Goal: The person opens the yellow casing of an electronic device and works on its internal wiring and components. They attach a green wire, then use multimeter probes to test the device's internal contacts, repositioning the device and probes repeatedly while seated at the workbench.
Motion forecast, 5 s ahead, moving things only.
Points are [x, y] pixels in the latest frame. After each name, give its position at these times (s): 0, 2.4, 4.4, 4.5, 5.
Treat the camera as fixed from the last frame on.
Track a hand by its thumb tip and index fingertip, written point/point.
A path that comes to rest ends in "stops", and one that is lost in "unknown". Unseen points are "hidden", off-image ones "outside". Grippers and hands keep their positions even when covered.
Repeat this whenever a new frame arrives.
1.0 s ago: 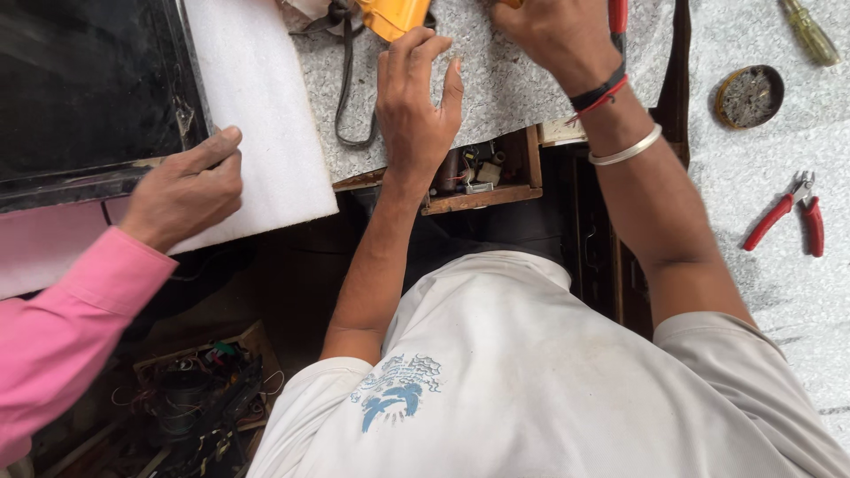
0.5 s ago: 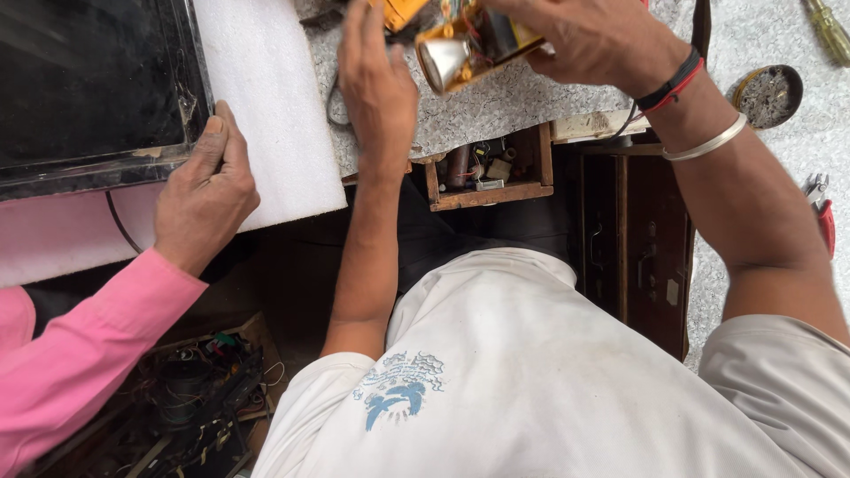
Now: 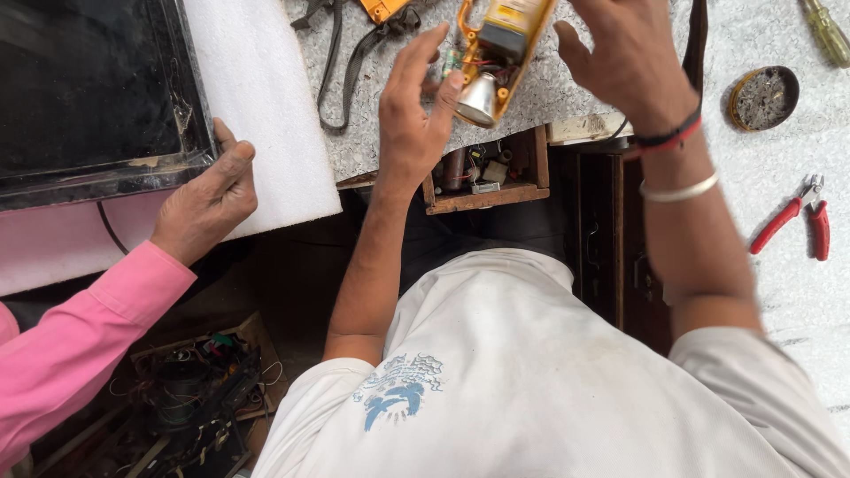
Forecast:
yellow flashlight body with battery: [502, 42] [502, 49] [487, 30] [483, 28] [486, 45]
silver cone reflector: [477, 101] [471, 74] [445, 49] [445, 47] [452, 71]
left hand: [454, 78]/[442, 33] [504, 114]/[461, 33] [484, 90]/[432, 4] [479, 93]/[425, 12] [476, 115]/[433, 59]

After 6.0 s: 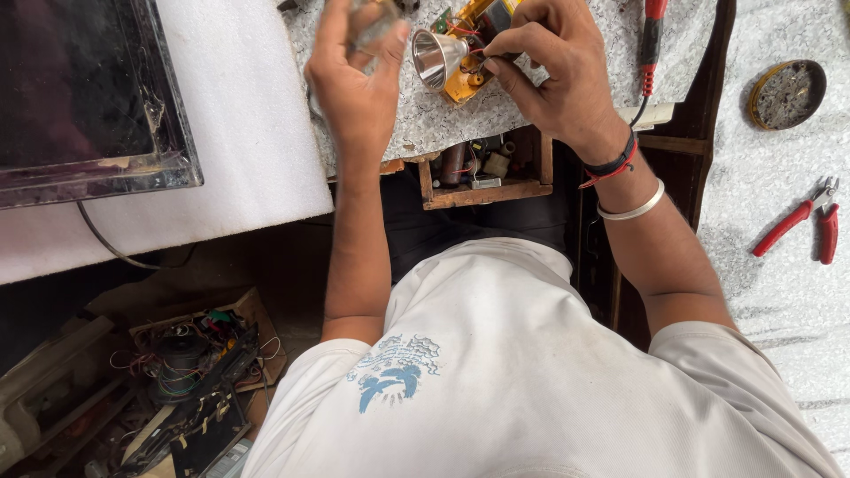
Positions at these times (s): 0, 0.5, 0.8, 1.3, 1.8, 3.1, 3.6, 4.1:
yellow flashlight body with battery: [483, 37] [490, 39] [488, 37] [486, 39] [494, 35] [467, 53] stops
silver cone reflector: [436, 57] [436, 57] [452, 77] [398, 101] [398, 89] stops
small wooden parts drawer: [487, 170] [487, 170] [487, 170] [487, 170] [487, 170] [487, 170] [487, 170] [480, 114]
left hand: [411, 31]/outside [410, 61]/[409, 24] [448, 81]/[452, 56] [379, 82]/[383, 75] [369, 90]/[372, 52] [462, 95]/[444, 93] [485, 171]/[474, 130] [468, 96]/[437, 72]
right hand: [489, 62]/[499, 58] [502, 70]/[513, 62] [505, 104]/[512, 96] [519, 77]/[524, 45] [507, 79]/[508, 66] [539, 79]/[533, 69] [562, 224]/[565, 214] [582, 218]/[593, 215]

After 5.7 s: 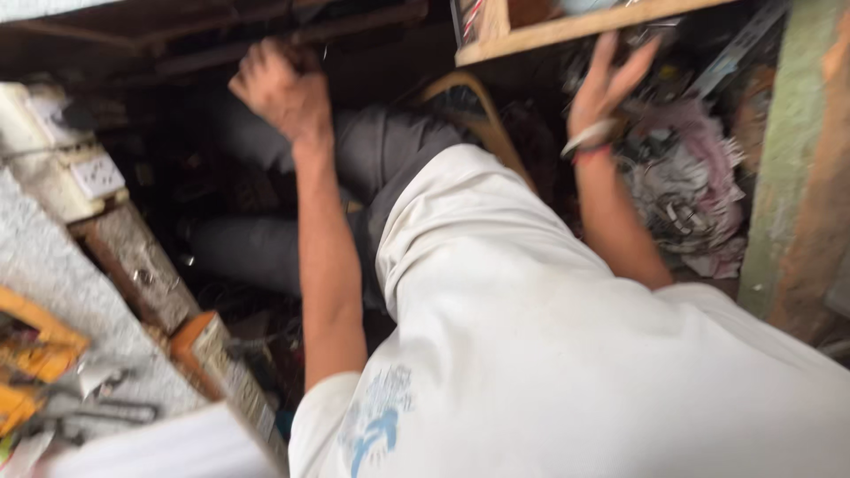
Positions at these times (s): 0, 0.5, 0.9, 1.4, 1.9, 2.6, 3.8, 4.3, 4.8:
black cable with red-marked end: hidden hidden hidden hidden outside [427, 26] hidden hidden hidden
left hand: [287, 27]/[285, 50] [397, 25]/[383, 28] [473, 37]/[469, 9] [524, 56]/[528, 4] [508, 7]/[494, 23] [272, 26]/[296, 83] [494, 15]/outside [483, 38]/[483, 12] [487, 16]/outside
right hand: [600, 44]/[599, 48] outside unknown

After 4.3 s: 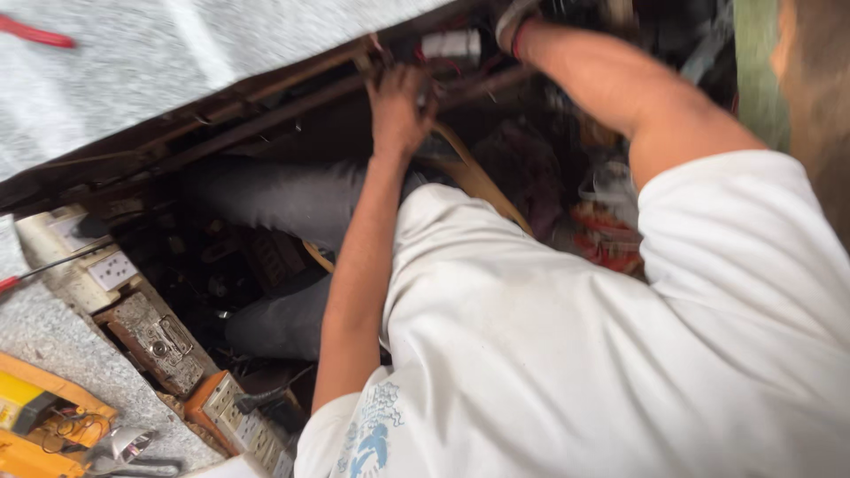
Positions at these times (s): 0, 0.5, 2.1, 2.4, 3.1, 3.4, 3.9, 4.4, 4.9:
black power adapter with cable: hidden hidden [371, 212] [275, 248] [302, 264] [270, 243] [228, 309] [234, 275] [224, 295]
left hand: [436, 88]/[431, 66] [423, 76]/[413, 52] [392, 235]/[398, 217] [292, 269]/[301, 248] [313, 282]/[321, 254] [285, 239]/[233, 197] [218, 325]/[180, 322] [220, 330]/[205, 302] [198, 313]/[200, 310]
right hand: [480, 19]/[480, 13] outside outside/[528, 14] [512, 62]/[491, 72] [586, 28]/[560, 50] [373, 181]/[385, 199] [252, 283]/[250, 284] [238, 271]/[229, 266] [252, 289]/[209, 277]

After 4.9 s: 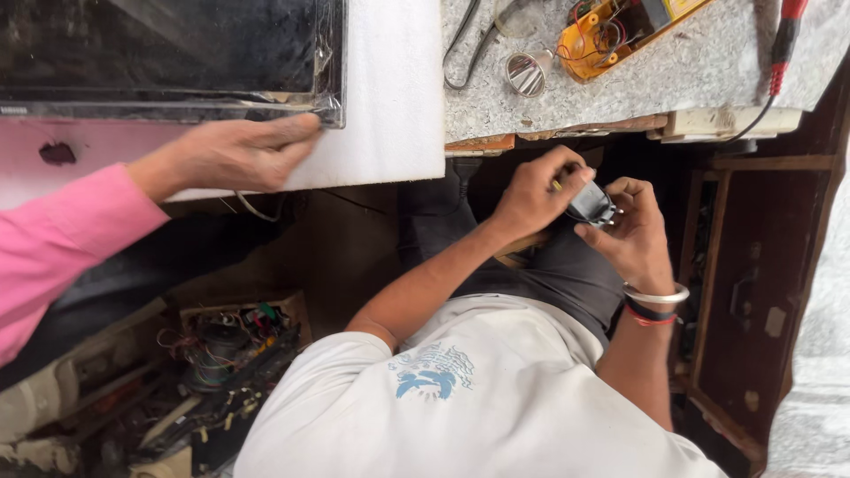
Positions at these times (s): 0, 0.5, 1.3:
black power adapter with cable: [590, 203] [691, 208] [676, 165]
left hand: [594, 179]/[587, 170] [587, 182]/[568, 194] [537, 192]/[547, 173]
right hand: [578, 228]/[607, 190] [729, 231]/[705, 195] [693, 154]/[655, 154]

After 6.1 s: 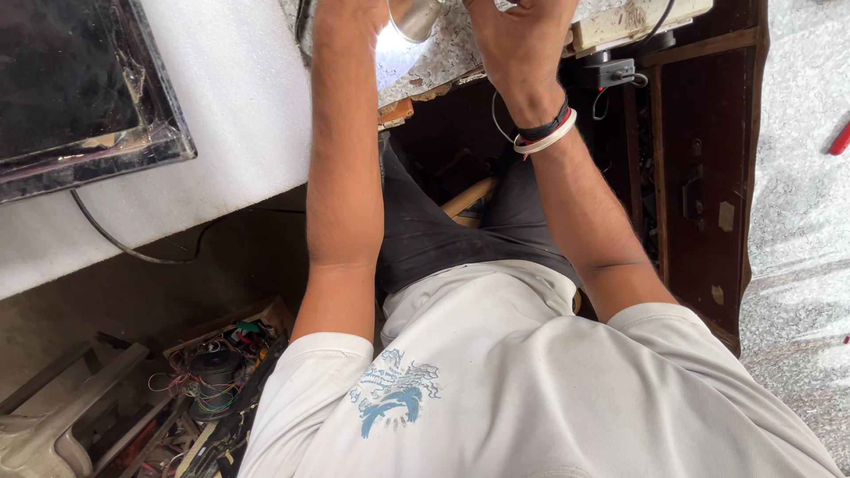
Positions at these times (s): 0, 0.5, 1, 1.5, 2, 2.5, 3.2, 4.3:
yellow flashlight body with battery: hidden hidden [477, 43] [507, 52] [517, 72] [528, 67] [532, 68] [509, 209]
silver cone reflector: hidden hidden hidden [450, 128] [469, 134] [484, 128] [507, 129] [494, 231]
right hand: outside outside [463, 57]/[473, 40] [476, 106]/[483, 87] [491, 106]/[484, 73] [504, 97]/[495, 80] [544, 78]/[535, 20] [331, 309]/[323, 283]

